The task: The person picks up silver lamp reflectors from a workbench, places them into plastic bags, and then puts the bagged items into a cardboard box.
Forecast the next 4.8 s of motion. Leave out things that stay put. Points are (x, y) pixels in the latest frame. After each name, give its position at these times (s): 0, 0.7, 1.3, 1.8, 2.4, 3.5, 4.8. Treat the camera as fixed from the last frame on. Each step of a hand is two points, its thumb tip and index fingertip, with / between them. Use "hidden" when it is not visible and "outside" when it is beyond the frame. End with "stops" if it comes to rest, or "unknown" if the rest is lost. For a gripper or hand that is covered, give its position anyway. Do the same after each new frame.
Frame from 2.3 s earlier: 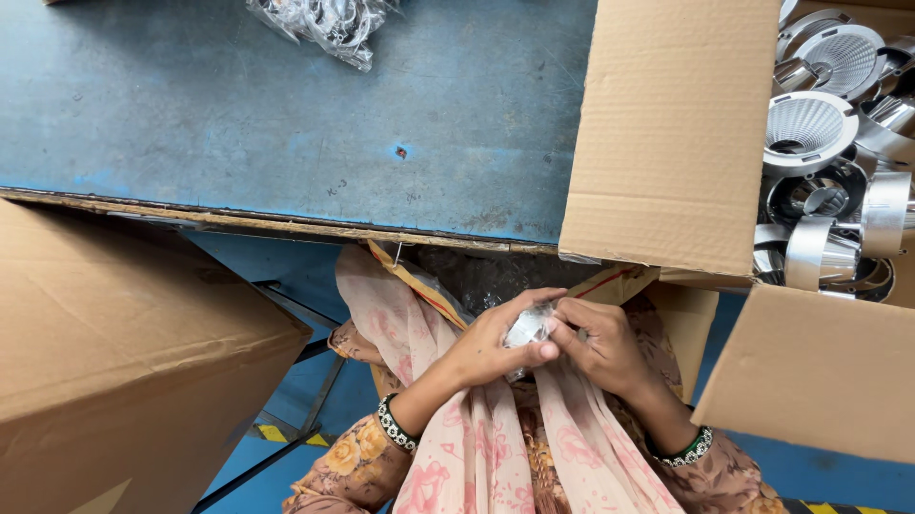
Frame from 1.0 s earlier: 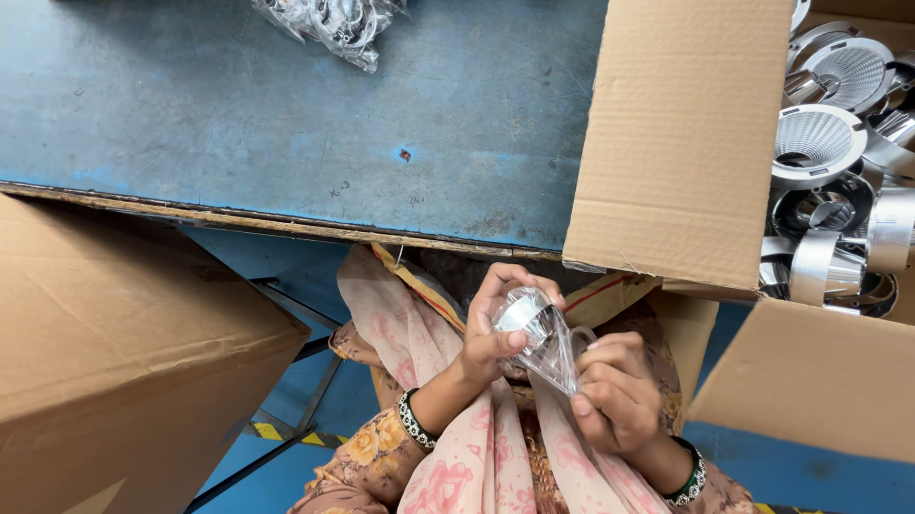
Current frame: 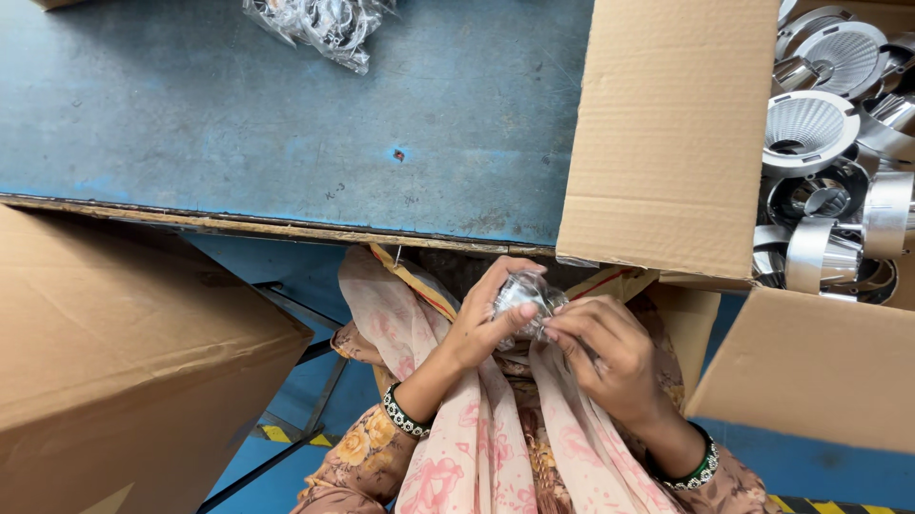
silver lamp reflector: (520, 303) (500, 297) (528, 314) (553, 337) (851, 375) (839, 116) (827, 121)
silver lamp reflector: (339, 21) (339, 21) (339, 21) (339, 21) (339, 21) (339, 21) (390, 27)
clear plastic bag: (529, 306) (529, 311) (526, 322) (519, 294) (509, 269) hidden hidden
clear plastic bag: (342, 30) (342, 30) (342, 30) (342, 30) (342, 30) (342, 30) (393, 31)
left hand: (531, 310)/(536, 274) (479, 247)/(516, 262) (523, 283)/(542, 276) (514, 275)/(524, 269) (505, 271)/(513, 257) (488, 287)/(486, 253) (414, 49)/outside
right hand: (549, 332)/(553, 323) (562, 368)/(564, 359) (542, 322)/(548, 305) (574, 350)/(586, 345) (893, 407)/outside (825, 165)/(811, 100) (586, 437)/(573, 413)

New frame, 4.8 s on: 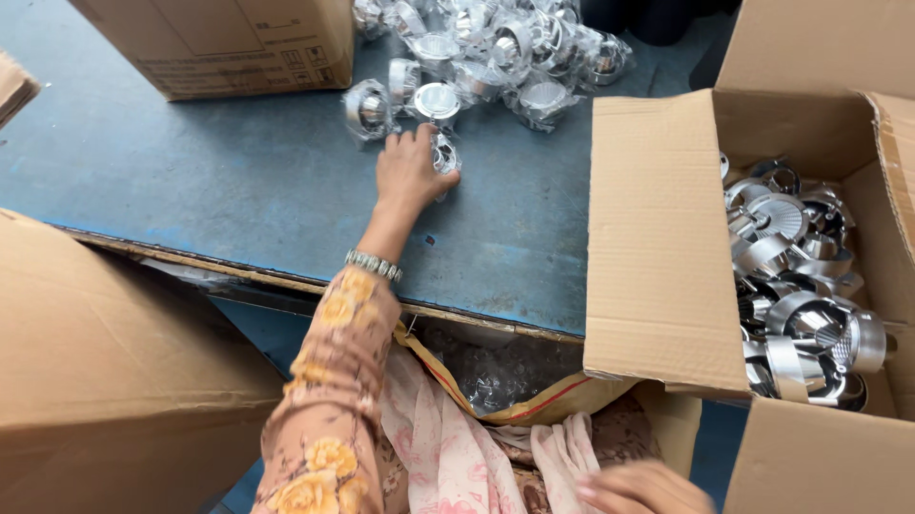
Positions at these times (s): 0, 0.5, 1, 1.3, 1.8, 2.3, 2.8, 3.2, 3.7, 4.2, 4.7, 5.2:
silver lamp reflector: (437, 154) (552, 395) (556, 411) (553, 421) (565, 413) (563, 408) (545, 409) (531, 401) (743, 343) (766, 311) stops
silver lamp reflector: (543, 99) (543, 99) (543, 99) (543, 99) (543, 99) (543, 99) (543, 99) (543, 99) (543, 99) (543, 99) (545, 92) (512, 256)
clear plastic bag: (440, 157) (544, 393) (553, 413) (548, 422) (552, 419) (548, 402) (543, 408) (524, 408) (536, 400) (563, 390) (558, 400) (563, 421)
clear plastic bag: (543, 103) (543, 103) (543, 103) (543, 103) (543, 103) (543, 103) (543, 103) (543, 103) (543, 103) (543, 103) (549, 93) (511, 256)
left hand: (455, 172)/(428, 127) (549, 436)/(540, 376) (550, 429)/(528, 408) (544, 432)/(525, 419) (513, 399)/(507, 401) (518, 377)/(518, 368) (534, 398)/(536, 380) (520, 374)/(525, 365) (712, 312)/(720, 293) (610, 159)/(608, 148) (551, 133)/(549, 86) (500, 264)/(497, 250)
right hand: outside/(579, 502) (558, 420)/(550, 348) (549, 451)/(555, 377) (543, 465)/(549, 385) (603, 429)/(557, 373) (560, 431)/(559, 371) (544, 447)/(559, 365) (549, 429)/(550, 396) (556, 408)/(552, 390) (578, 403)/(580, 386) (559, 407)/(568, 393) (559, 402)/(557, 382)

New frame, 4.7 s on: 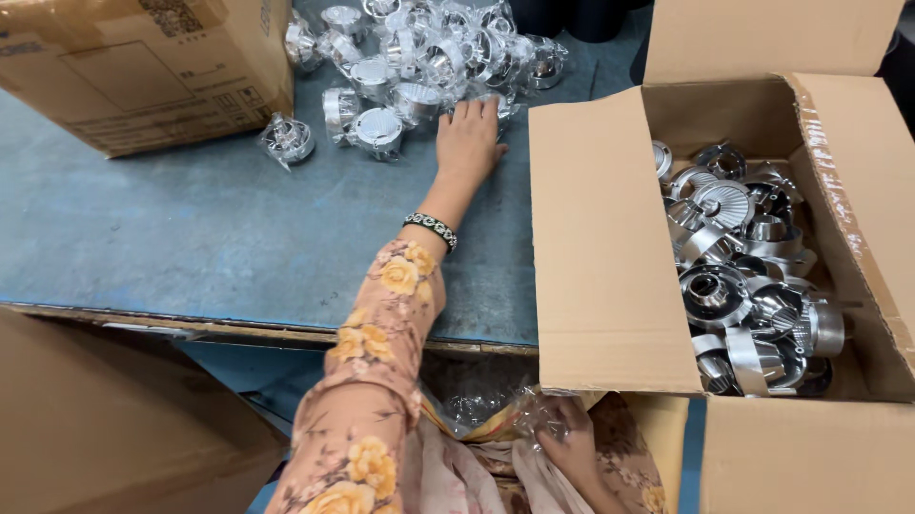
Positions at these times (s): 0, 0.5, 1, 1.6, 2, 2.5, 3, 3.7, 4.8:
silver lamp reflector: (486, 111) (463, 281) (504, 435) (525, 430) (522, 438) (523, 450) (530, 442) (532, 423) (491, 421)
clear plastic bag: (538, 415) (543, 436) hidden hidden hidden hidden hidden hidden hidden
clear plastic bag: (490, 111) (463, 281) (503, 438) (521, 433) (522, 445) (518, 448) (519, 436) (517, 424) (537, 446)
left hand: (498, 149)/(489, 104) (453, 290)/(451, 276) (485, 409)/(484, 395) (503, 441)/(501, 414) (499, 429)/(494, 416) (491, 426)/(489, 421) (488, 414)/(493, 418) (473, 399)/(480, 405) (469, 427)/(471, 428)
right hand: (538, 423)/(545, 407) (537, 419)/(534, 397) (520, 464)/(494, 391) (509, 463)/(513, 389) (513, 469)/(507, 397) (509, 477)/(517, 407) (515, 469)/(527, 408) (505, 449)/(527, 398) (544, 431)/(526, 415)

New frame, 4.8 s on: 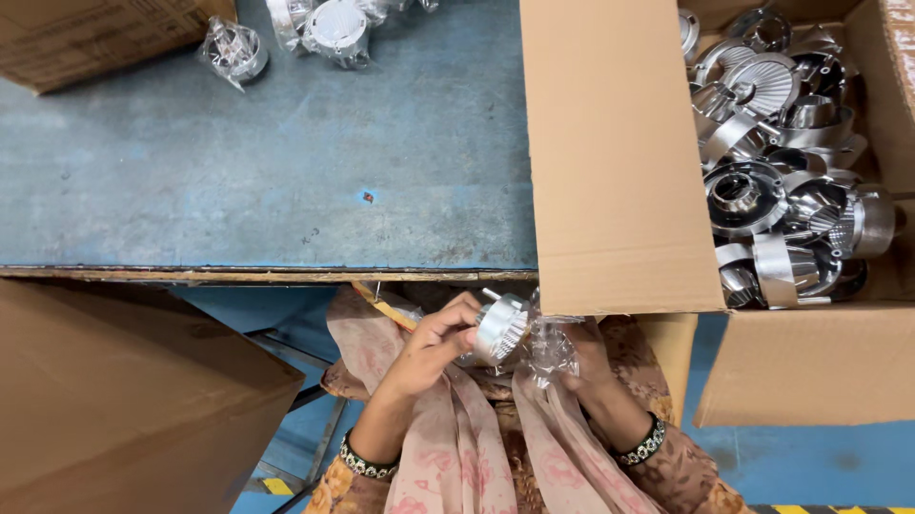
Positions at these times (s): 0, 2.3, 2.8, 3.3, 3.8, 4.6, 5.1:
silver lamp reflector: (500, 328) (742, 31) stops
silver lamp reflector: hidden outside (415, 126) (415, 141) (519, 348) (534, 342) (528, 339)
clear plastic bag: (549, 348) hidden (556, 324) (558, 342) hidden hidden hidden
clear plastic bag: hidden outside (420, 127) (421, 135) (525, 353) (532, 343) (525, 341)
left hand: (476, 336)/(479, 336) (498, 22)/outside (414, 156)/(426, 127) (442, 168)/(403, 114) (505, 383)/(501, 316) (523, 346)/(516, 323) (501, 331)/(493, 325)
right hand: (556, 333)/(537, 320) (579, 277)/(578, 269) (558, 304)/(557, 300) (564, 308)/(561, 313) (548, 369)/(514, 310) (520, 366)/(531, 289) (517, 364)/(521, 303)

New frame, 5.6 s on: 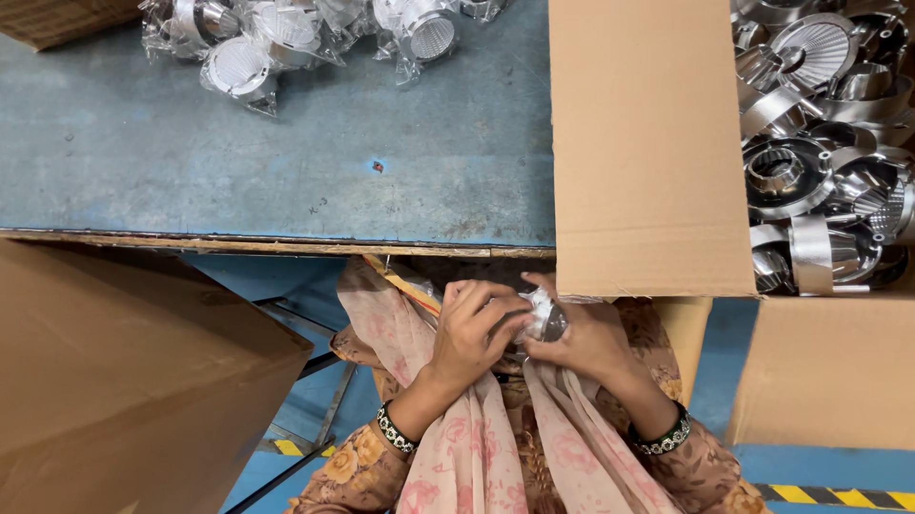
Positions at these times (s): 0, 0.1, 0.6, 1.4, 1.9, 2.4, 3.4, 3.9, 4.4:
silver lamp reflector: (542, 317) (539, 321) (534, 331) (544, 340) (541, 330) (532, 340) (567, 324) (557, 316) (542, 305)
clear plastic bag: (540, 320) (536, 324) (529, 337) (539, 350) (536, 334) (531, 341) (554, 333) (558, 344) (552, 344)
left hand: (528, 316)/(520, 302) (528, 317)/(522, 305) (522, 327)/(520, 314) (512, 334)/(506, 324) (523, 321)/(514, 306) (515, 322)/(514, 320) (506, 315)/(507, 314) (533, 341)/(533, 329) (527, 323)/(514, 300)
right hand: (526, 342)/(528, 275) (523, 348)/(525, 279) (520, 354)/(518, 285) (537, 363)/(531, 314) (529, 349)/(533, 299) (506, 360)/(518, 312) (605, 298)/(557, 305) (597, 306)/(545, 301) (577, 306)/(545, 302)

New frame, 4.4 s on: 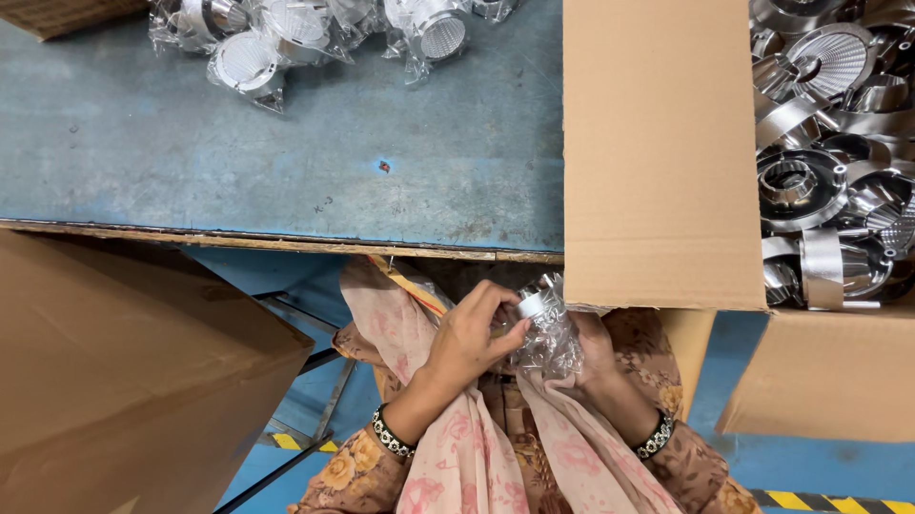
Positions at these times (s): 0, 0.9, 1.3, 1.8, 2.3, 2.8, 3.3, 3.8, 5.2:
silver lamp reflector: (542, 304) (911, 16) outside stops
clear plastic bag: (552, 344) (560, 323) (579, 306) hidden hidden hidden hidden hidden hidden
left hand: (527, 324)/(514, 301) outside (526, 278)/(527, 273) (513, 359)/(497, 333) (506, 366)/(497, 332) (401, 242)/(407, 227) (422, 59)/(391, 5) (347, 185)/(465, 118) (457, 383)/(512, 266)
right hand: (577, 306)/(545, 302) (588, 285)/(574, 284) (609, 271)/(590, 267) (501, 275)/(501, 260) (531, 258)/(532, 246) (555, 279)/(563, 268) (512, 335)/(502, 306) (521, 306)/(516, 270) (498, 334)/(495, 309)

